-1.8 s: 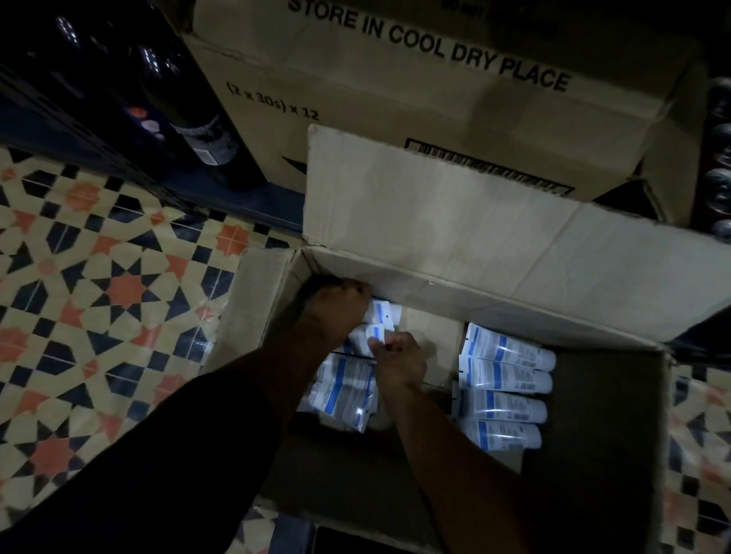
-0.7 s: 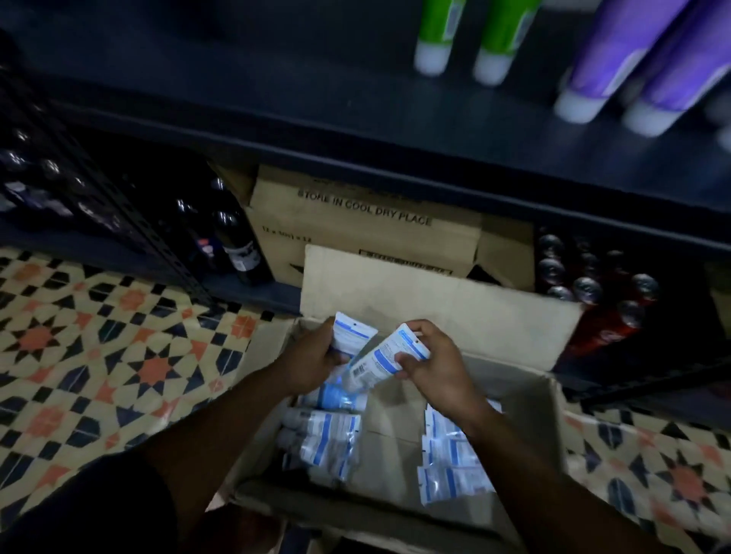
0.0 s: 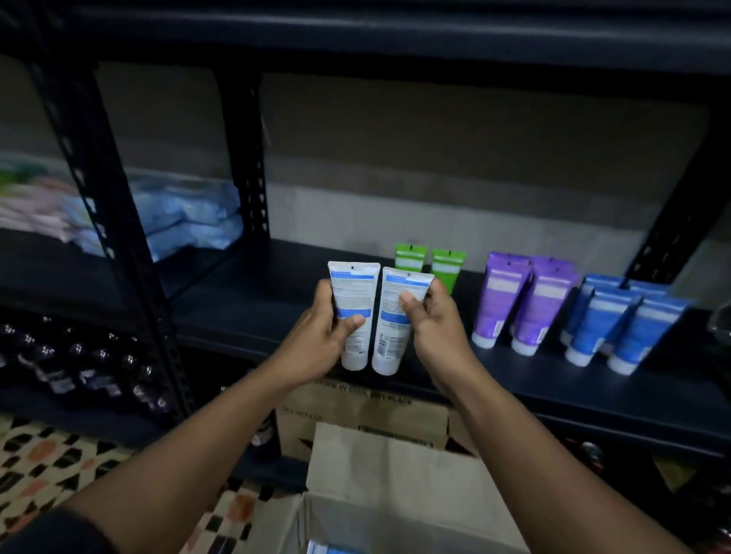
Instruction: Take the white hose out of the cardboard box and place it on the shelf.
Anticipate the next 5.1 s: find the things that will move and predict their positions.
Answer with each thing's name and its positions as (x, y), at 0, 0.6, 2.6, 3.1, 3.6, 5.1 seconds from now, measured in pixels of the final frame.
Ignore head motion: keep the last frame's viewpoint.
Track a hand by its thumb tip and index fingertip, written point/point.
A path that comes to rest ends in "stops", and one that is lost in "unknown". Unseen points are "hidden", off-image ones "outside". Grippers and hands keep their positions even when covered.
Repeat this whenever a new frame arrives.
white tube with blue stripes: (354, 314) (330, 277) hidden hidden hidden (332, 251)
white tube with blue stripes: (397, 320) (368, 281) hidden hidden hidden (366, 241)
white tube with blue stripes: outside outside outside outside outside (319, 277)
white tube with blue stripes: outside outside outside outside outside (360, 283)
left hand: (362, 312)/(354, 287) (336, 275)/(331, 257) outside outside outside (321, 274)/(321, 260)
right hand: (401, 293)/(397, 286) (371, 262)/(369, 254) outside unknown

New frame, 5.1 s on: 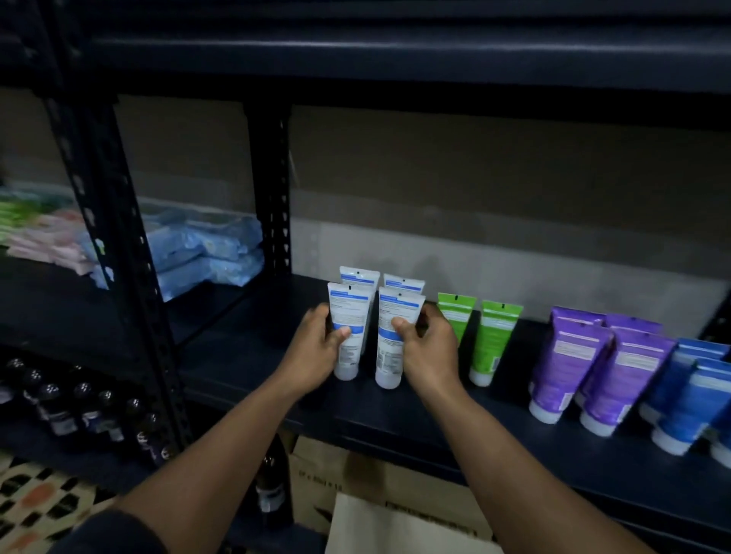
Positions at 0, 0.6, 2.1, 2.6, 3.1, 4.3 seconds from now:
light blue and white tube: outside outside outside outside outside (244, 305)
light blue and white tube: hidden hidden outside outside outside (289, 323)
left hand: (350, 325)/(350, 308) (349, 327)/(333, 296) outside unknown
right hand: (397, 318)/(399, 304) (392, 317)/(401, 299) outside outside outside (269, 346)/(299, 325)

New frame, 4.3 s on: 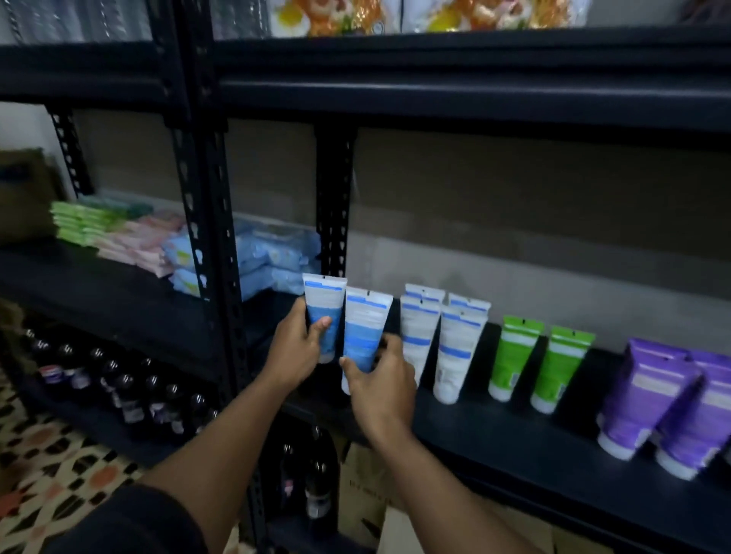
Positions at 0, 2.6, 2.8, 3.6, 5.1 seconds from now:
light blue and white tube: (323, 318) hidden hidden (337, 284) (337, 284)
light blue and white tube: (362, 337) hidden hidden (374, 307) (374, 307)
light blue and white tube: hidden hidden outside outside (327, 317)
light blue and white tube: hidden outside outside outside (361, 319)
right hand: (341, 357)/(368, 339) outside outside outside (349, 334)/(387, 305)

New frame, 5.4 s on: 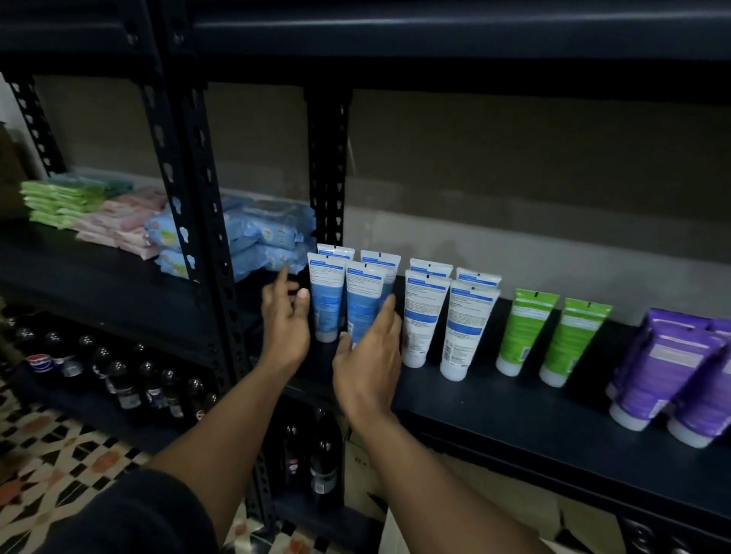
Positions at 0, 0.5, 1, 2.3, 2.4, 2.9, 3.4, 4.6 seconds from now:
white tube with blue stripes: hidden outside outside outside outside outside (553, 380) (560, 356)
white tube with blue stripes: hidden outside outside outside outside outside (607, 381) (587, 363)
left hand: (302, 289)/(286, 263) (404, 528)/(406, 524) outside outside outside (433, 545)/(382, 498) (553, 360)/(484, 309) (557, 359)/(495, 322)
right hand: (348, 330)/(397, 289) outside outside outside outside outside (583, 405)/(604, 364) (579, 401)/(619, 367)

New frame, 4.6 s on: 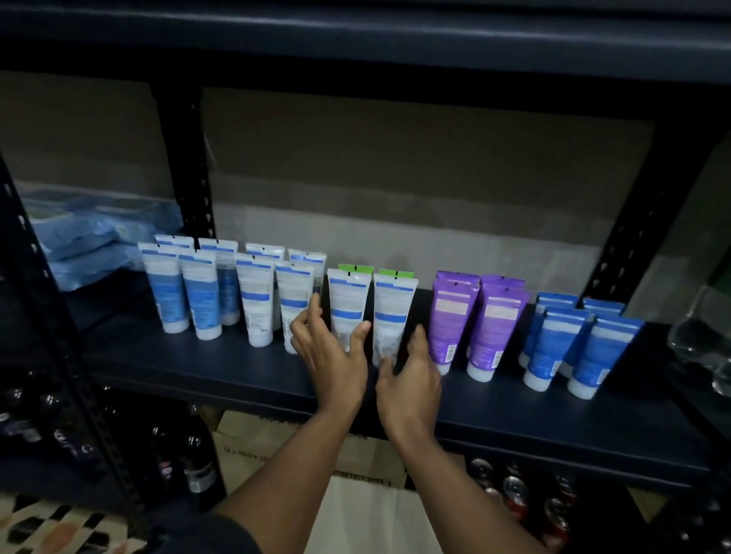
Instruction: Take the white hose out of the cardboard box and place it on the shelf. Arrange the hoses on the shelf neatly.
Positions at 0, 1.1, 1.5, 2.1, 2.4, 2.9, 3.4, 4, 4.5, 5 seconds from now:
white tube with blue stripes: (347, 311) hidden hidden hidden hidden (351, 286) stops
white tube with blue stripes: (391, 319) hidden hidden hidden hidden (394, 285) stops
white tube with blue stripes: outside outside outside outside outside (336, 462) (339, 325) (340, 324) (339, 324) (344, 313)
white tube with blue stripes: outside outside outside outside outside (404, 474) (402, 342) (394, 329) (393, 332) (406, 323)
left hand: (365, 318)/(313, 291) outside unknown
right hand: (387, 353)/(420, 321) outside outside outside outside (386, 493)/(417, 455) (383, 356)/(418, 327) (375, 339)/(412, 321) (373, 356)/(424, 320) (431, 338)/(454, 318)

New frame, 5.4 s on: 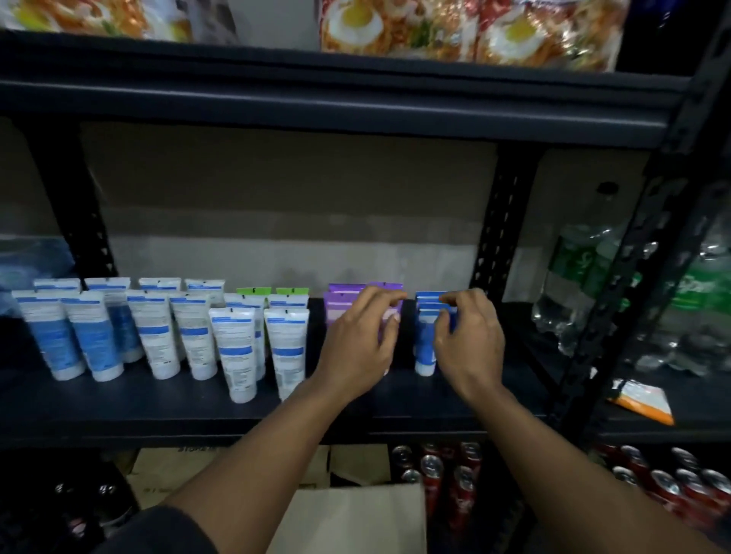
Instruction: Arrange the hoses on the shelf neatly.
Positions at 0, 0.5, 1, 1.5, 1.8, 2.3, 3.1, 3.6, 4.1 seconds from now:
blue Safi tube: (456, 315) (456, 315) (456, 315) (456, 315) (456, 315) (466, 308) (464, 314) (465, 311) (457, 340)
left hand: (394, 316)/(404, 296) (448, 317)/(452, 295) (427, 321)/(457, 272) (434, 317)/(454, 277) (437, 267)/(449, 258) (443, 292)/(448, 261) (430, 289)/(446, 254) (430, 294)/(446, 259) (377, 266)/(398, 263)
right hand: (446, 312)/(442, 303) (465, 314)/(459, 309) (484, 335)/(463, 299) (486, 315)/(466, 300) (473, 278)/(454, 276) (459, 295)/(451, 289) (474, 289)/(458, 288) (470, 289)/(457, 288) (392, 286)/(372, 284)

